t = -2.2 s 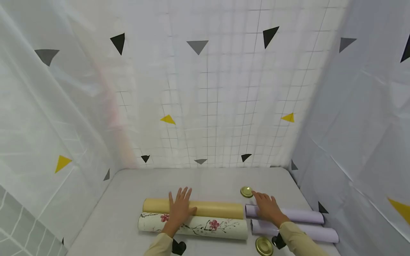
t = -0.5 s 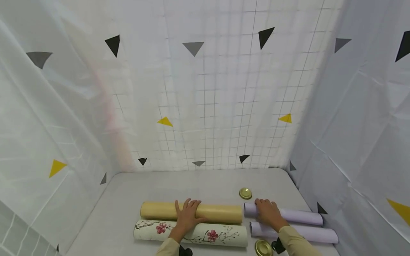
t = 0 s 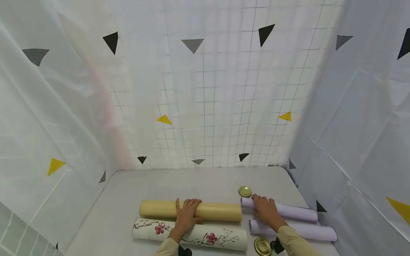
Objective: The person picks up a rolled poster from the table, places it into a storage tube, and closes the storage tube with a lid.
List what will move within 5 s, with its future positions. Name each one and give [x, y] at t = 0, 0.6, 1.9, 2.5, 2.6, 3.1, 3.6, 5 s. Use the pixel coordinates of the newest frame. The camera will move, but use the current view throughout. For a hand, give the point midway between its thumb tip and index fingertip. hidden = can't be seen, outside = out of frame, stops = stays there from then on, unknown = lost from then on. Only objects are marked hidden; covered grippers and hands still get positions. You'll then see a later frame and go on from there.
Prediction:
rolled white poster: [279, 210] [275, 209] [275, 212] [265, 209] [265, 208] [264, 208] [260, 206] [246, 206]
right hand: [258, 205] [252, 203] [249, 205] [244, 204] [246, 205] [260, 205] [260, 205] [264, 207]

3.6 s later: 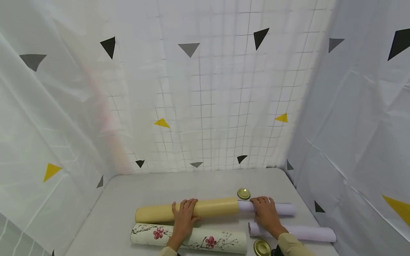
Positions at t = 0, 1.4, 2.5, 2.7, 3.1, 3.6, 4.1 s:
rolled white poster: [259, 208] [245, 208] [245, 206] [245, 206] [244, 206] [242, 206] [240, 208]
right hand: [258, 207] [263, 208] [260, 205] [258, 206] [251, 206] [246, 209] [242, 212]

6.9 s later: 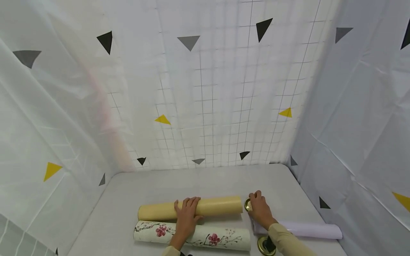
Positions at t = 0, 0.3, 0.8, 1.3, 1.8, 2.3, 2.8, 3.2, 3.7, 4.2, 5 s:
right hand: [254, 204] [250, 205] [247, 204] [246, 202] [243, 196] [241, 193] [240, 193] [239, 193] [237, 193] [235, 198] [232, 203]

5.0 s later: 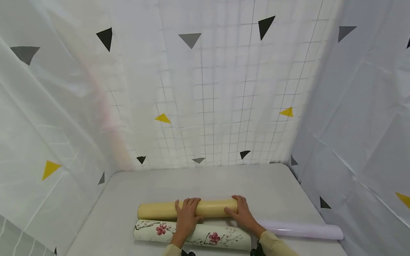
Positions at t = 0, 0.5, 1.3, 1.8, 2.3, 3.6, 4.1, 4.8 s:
left hand: [206, 209] [207, 209] [221, 216] [226, 235] [224, 238] [222, 229] stops
right hand: [233, 202] [233, 202] [233, 202] [233, 202] [233, 201] [254, 222] [256, 225] [260, 227]

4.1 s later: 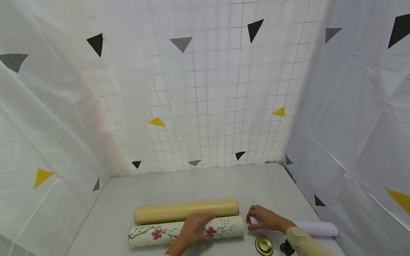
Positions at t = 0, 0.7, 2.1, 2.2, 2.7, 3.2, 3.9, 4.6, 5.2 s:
rolled white poster: [294, 227] [293, 227] [282, 226] [280, 226] [280, 230] [279, 229] [263, 224] [257, 226] [252, 224]

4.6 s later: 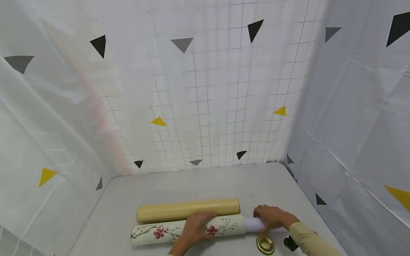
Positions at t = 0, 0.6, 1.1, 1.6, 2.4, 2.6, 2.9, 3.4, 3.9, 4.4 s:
rolled white poster: [258, 225] [254, 223] [249, 223] [252, 224] [253, 223] [252, 222] [249, 222] [248, 223] [251, 224] [249, 221]
right hand: [262, 227] [258, 226] [250, 224] [255, 224] [260, 226] [256, 226] [250, 225] [250, 226] [255, 226] [249, 223]

